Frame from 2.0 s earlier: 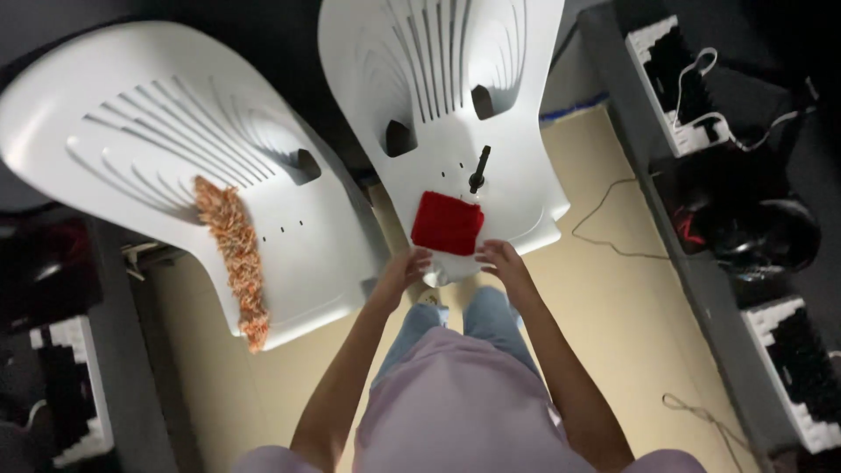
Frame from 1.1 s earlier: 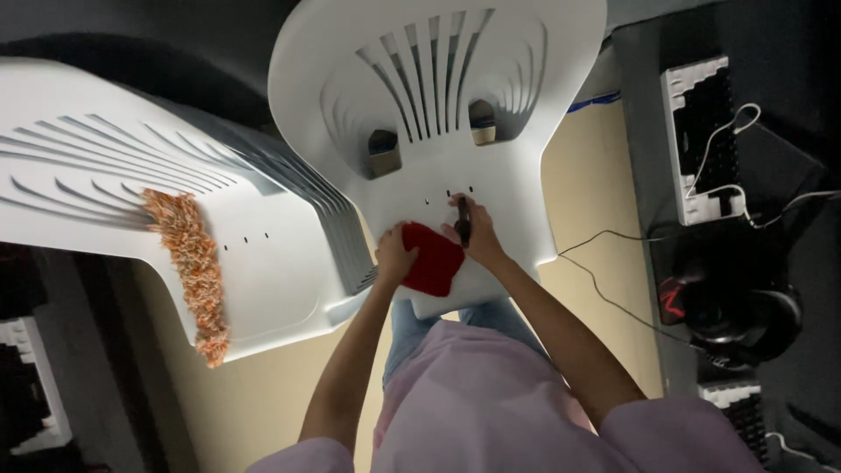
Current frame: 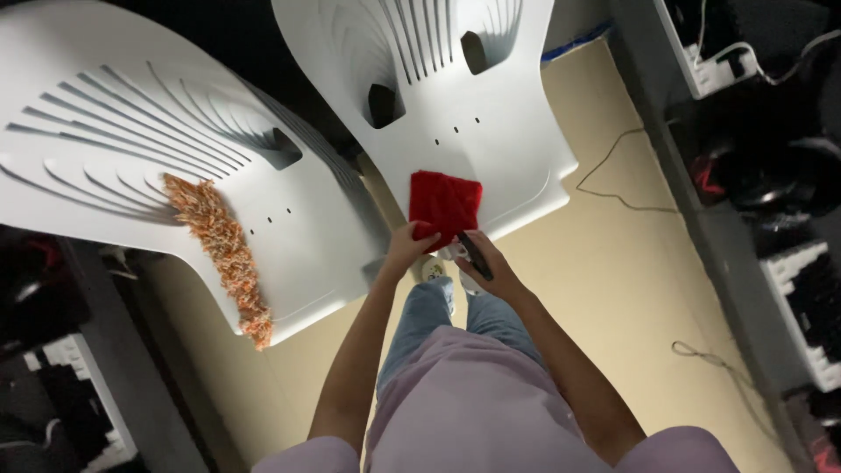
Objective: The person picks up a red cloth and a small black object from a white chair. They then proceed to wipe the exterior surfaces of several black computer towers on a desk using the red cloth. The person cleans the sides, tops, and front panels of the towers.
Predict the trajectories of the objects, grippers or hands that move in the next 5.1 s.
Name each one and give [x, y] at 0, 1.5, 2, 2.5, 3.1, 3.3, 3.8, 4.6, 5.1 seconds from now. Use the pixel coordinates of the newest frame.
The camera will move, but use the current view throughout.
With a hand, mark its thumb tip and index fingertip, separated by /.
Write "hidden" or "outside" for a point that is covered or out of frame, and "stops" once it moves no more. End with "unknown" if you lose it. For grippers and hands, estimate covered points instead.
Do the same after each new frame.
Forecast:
red cloth: [444, 208] [411, 250] [386, 279] [418, 270] [403, 259] [405, 237] [382, 198] [384, 197] [393, 203]
clear spray bottle with black nozzle: [467, 255] [439, 312] [431, 318] [426, 347] [448, 333] [456, 333] [419, 297] [409, 294] [429, 295]
left hand: [437, 236]/[427, 226] [404, 239]/[412, 230] [407, 242]/[417, 235] [408, 250]/[421, 247] [411, 228]/[412, 202] [411, 194]/[414, 181] [409, 147]/[414, 153] [413, 131]/[422, 151] [434, 167]/[426, 147]
right hand: [457, 260]/[458, 235] [452, 275]/[442, 238] [416, 281]/[420, 250] [427, 298]/[411, 278] [454, 274]/[442, 249] [467, 255]/[468, 216] [432, 265]/[428, 237] [430, 261]/[428, 241] [442, 262]/[442, 243]

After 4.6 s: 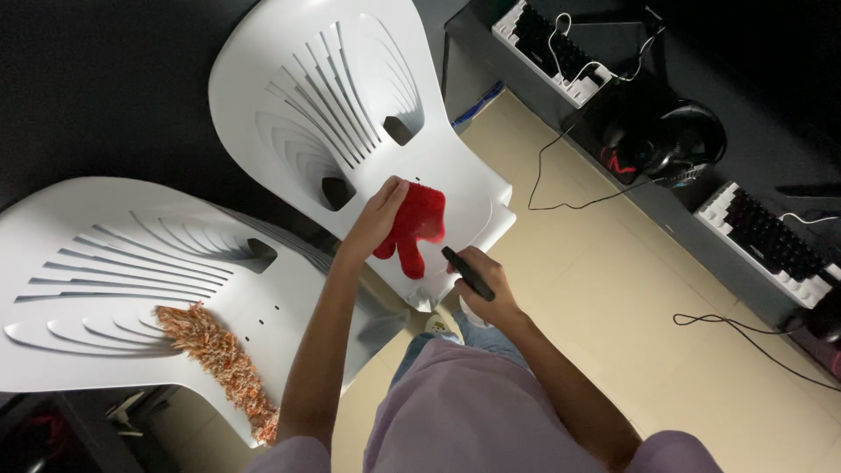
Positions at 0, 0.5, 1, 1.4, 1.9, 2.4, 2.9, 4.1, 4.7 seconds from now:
red cloth: [413, 225] [423, 221] [438, 195] [464, 158] [507, 122] [537, 158] [561, 135] [568, 125] [524, 187]
clear spray bottle with black nozzle: [472, 288] [483, 289] [506, 293] [511, 283] [582, 257] [654, 237] [657, 241] [650, 242] [650, 236]
left hand: [401, 181]/[413, 196] [431, 201]/[417, 189] [446, 165]/[437, 155] [463, 123]/[450, 115] [501, 73]/[493, 54] [524, 154]/[514, 158] [559, 120]/[547, 125] [568, 110]/[561, 94] [528, 122]/[514, 139]
right hand: [461, 283]/[452, 267] [471, 282]/[464, 265] [494, 287]/[487, 274] [497, 278]/[487, 263] [556, 253]/[549, 240] [610, 235]/[600, 218] [618, 232]/[611, 222] [599, 233]/[588, 218] [599, 226]/[588, 217]

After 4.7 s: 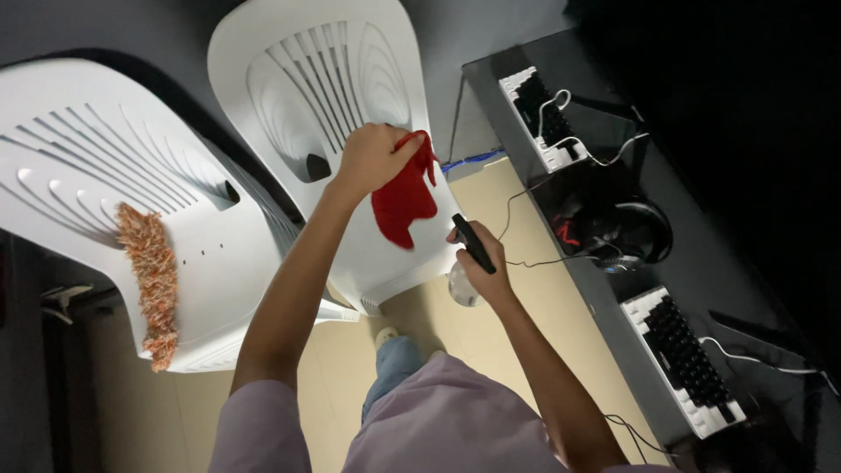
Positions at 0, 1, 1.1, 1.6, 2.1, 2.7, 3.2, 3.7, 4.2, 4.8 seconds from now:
red cloth: [405, 194] [341, 152] [333, 147] [311, 139] [354, 161] [412, 172] [437, 192] [437, 178] [432, 171] [452, 59]
clear spray bottle with black nozzle: [470, 263] [393, 213] [388, 205] [378, 204] [359, 195] [322, 177] [322, 177] [322, 177] [322, 177] hidden
left hand: [419, 138]/[411, 152] [341, 104]/[339, 129] [328, 107]/[330, 123] [307, 109]/[317, 110] [350, 110]/[367, 118] [368, 124]/[419, 134] [403, 151]/[396, 157] [390, 145]/[407, 119] [401, 109]/[401, 106] [450, 39]/[464, 29]
right hand: [463, 254]/[454, 241] [394, 213]/[393, 200] [380, 206]/[390, 187] [380, 219]/[392, 180] [387, 180]/[382, 172] [473, 178]/[472, 156] [494, 201]/[541, 187] [474, 220]/[491, 193] [483, 185]/[489, 188] [455, 70]/[468, 31]

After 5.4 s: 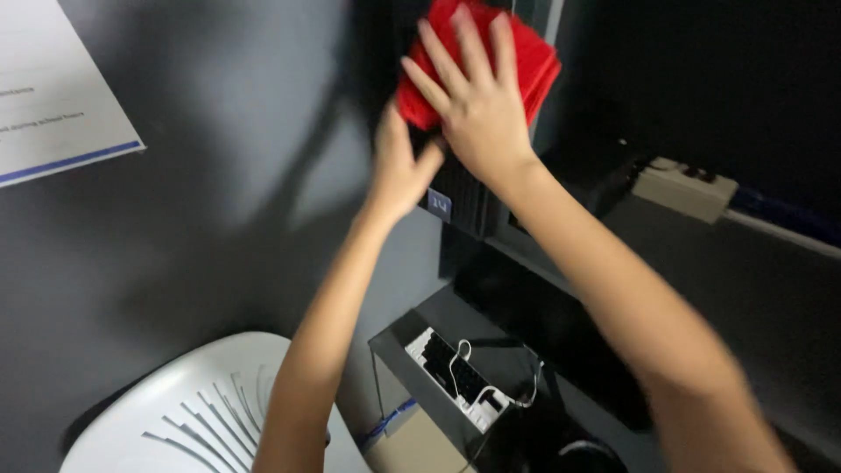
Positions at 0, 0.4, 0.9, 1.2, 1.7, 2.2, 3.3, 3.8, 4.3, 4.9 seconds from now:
red cloth: [478, 63] outside outside [438, 35] outside outside [459, 110] [446, 124] [440, 134] [487, 111]
left hand: [440, 143]/[404, 90] [473, 168]/[407, 103] [490, 185]/[419, 118] [491, 182]/[419, 117] [492, 195]/[426, 124] [488, 199]/[432, 129] [380, 177]/[420, 171] [387, 200]/[421, 192] [382, 205]/[428, 194] [404, 196]/[420, 191]
right hand: [435, 114]/[407, 67] [408, 16]/outside [406, 32]/outside [414, 75]/[375, 34] [424, 40]/outside [398, 28]/outside [436, 149]/[429, 145] [424, 169]/[430, 168] [414, 181]/[420, 175] [460, 156]/[439, 134]

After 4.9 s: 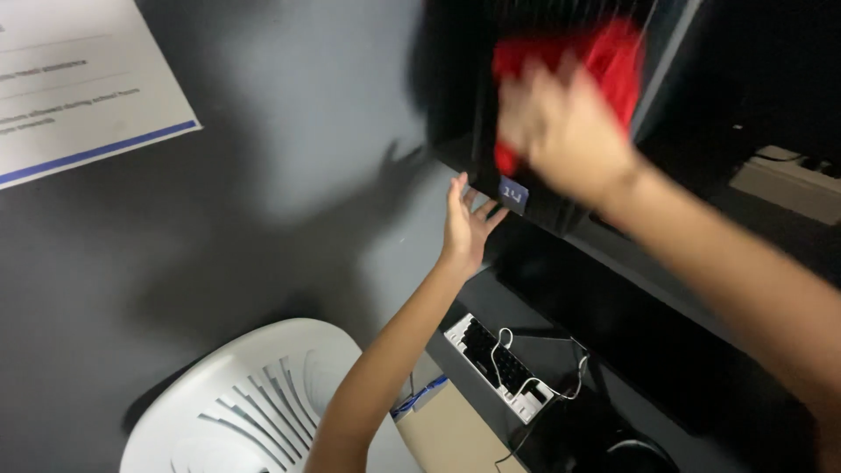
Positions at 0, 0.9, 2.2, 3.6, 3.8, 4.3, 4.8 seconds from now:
red cloth: [572, 89] hidden [653, 118] [639, 200] [654, 175] [665, 168] [598, 221]
left hand: [454, 181]/[467, 175] [475, 179]/[482, 167] [625, 228]/[621, 166] [634, 200]/[632, 166] [633, 192]/[630, 160] [628, 170]/[629, 157] [630, 114]/[603, 144]

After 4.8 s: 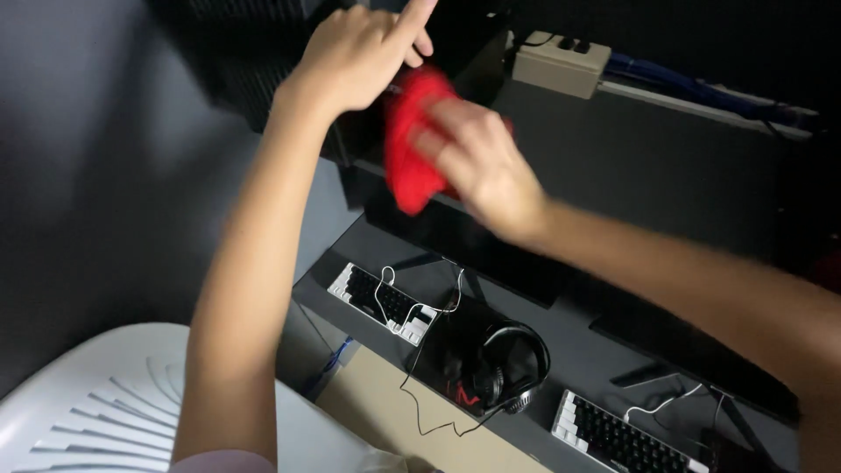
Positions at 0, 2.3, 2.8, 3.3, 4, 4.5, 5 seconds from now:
red cloth: [427, 138] hidden outside outside outside outside outside
left hand: [420, 1]/[417, 47] outside outside outside outside outside outside

